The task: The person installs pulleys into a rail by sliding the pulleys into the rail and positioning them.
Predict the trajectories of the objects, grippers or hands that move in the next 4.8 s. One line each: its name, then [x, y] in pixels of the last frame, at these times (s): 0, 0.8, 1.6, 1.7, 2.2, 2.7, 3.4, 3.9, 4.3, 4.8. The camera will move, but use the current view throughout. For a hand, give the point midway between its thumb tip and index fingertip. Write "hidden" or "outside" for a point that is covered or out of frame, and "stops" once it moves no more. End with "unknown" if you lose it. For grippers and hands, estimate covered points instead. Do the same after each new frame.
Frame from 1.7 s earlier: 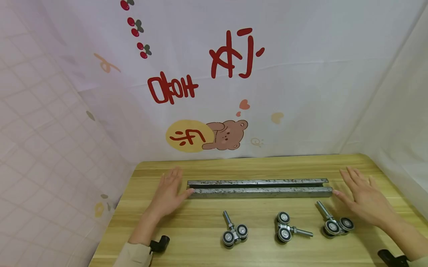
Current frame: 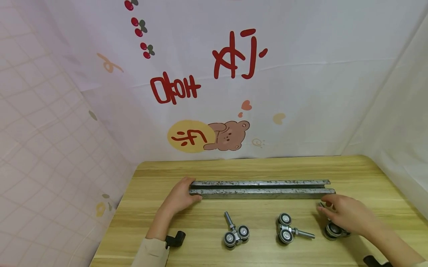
metal four-wheel pulley with bolt: [334, 226] [335, 226] [343, 228] [342, 228] [340, 221] [338, 213] [343, 208] [348, 203] [349, 198] [349, 192]
right hand: [320, 208] [320, 210] [330, 208] [331, 209] [338, 207] [346, 207] [353, 200] [359, 193] [362, 188] [362, 182]

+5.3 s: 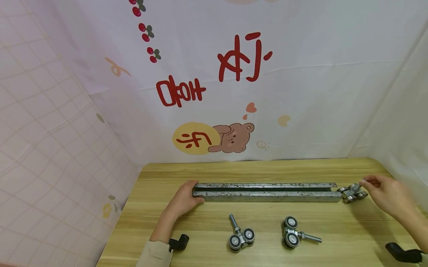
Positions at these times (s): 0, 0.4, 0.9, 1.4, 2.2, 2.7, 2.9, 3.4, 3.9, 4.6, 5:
metal four-wheel pulley with bolt: [353, 192] [349, 191] [345, 190] [340, 189] [333, 188] [327, 188] [325, 188] [319, 188] [311, 188] [301, 188] [296, 189]
right hand: [365, 181] [359, 181] [355, 181] [348, 182] [338, 182] [333, 183] [330, 183] [325, 183] [317, 183] [306, 183] [300, 183]

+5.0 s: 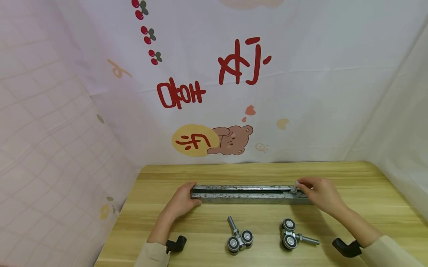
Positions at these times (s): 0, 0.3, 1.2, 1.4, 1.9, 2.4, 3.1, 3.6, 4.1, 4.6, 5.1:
metal four-wheel pulley with bolt: [294, 191] [289, 190] [279, 189] [276, 189] [268, 189] [263, 189] [254, 189] [249, 189] [242, 189] [236, 189] [228, 189]
right hand: [298, 185] [295, 185] [282, 185] [279, 185] [271, 185] [265, 185] [257, 185] [250, 185] [243, 185] [236, 185] [228, 186]

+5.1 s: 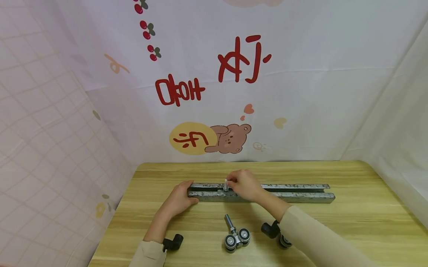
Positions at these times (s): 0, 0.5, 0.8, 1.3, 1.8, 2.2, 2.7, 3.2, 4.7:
metal four-wheel pulley with bolt: [226, 188] [220, 187] [216, 188] [212, 188] stops
right hand: [226, 184] [219, 183] [215, 183] [210, 184] [211, 181] [222, 181] [249, 193] [277, 211] [307, 243]

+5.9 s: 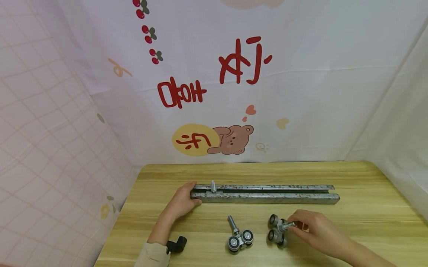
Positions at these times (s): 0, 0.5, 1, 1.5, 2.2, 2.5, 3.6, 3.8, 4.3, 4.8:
metal four-wheel pulley with bolt: [280, 229] [275, 230] [275, 231] [278, 232] [290, 228] [294, 226] [306, 222] [308, 221] [314, 218] [323, 215]
right hand: [290, 229] [278, 227] [277, 228] [282, 230] [294, 225] [298, 223] [313, 216] [315, 215] [321, 212] [331, 209]

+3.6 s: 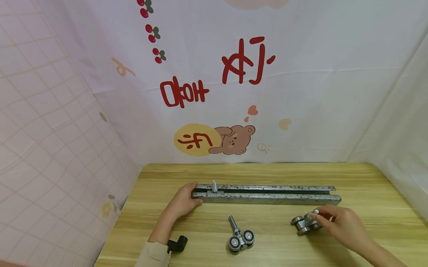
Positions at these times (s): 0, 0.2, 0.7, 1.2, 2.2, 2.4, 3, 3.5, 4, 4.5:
metal four-wheel pulley with bolt: [307, 222] [310, 222] [316, 219] [324, 216] [336, 212] [339, 212] [347, 210] [353, 208] [360, 205] [359, 201]
right hand: [314, 217] [316, 216] [323, 213] [333, 211] [347, 205] [350, 204] [360, 202] [367, 200] [375, 196] [372, 190]

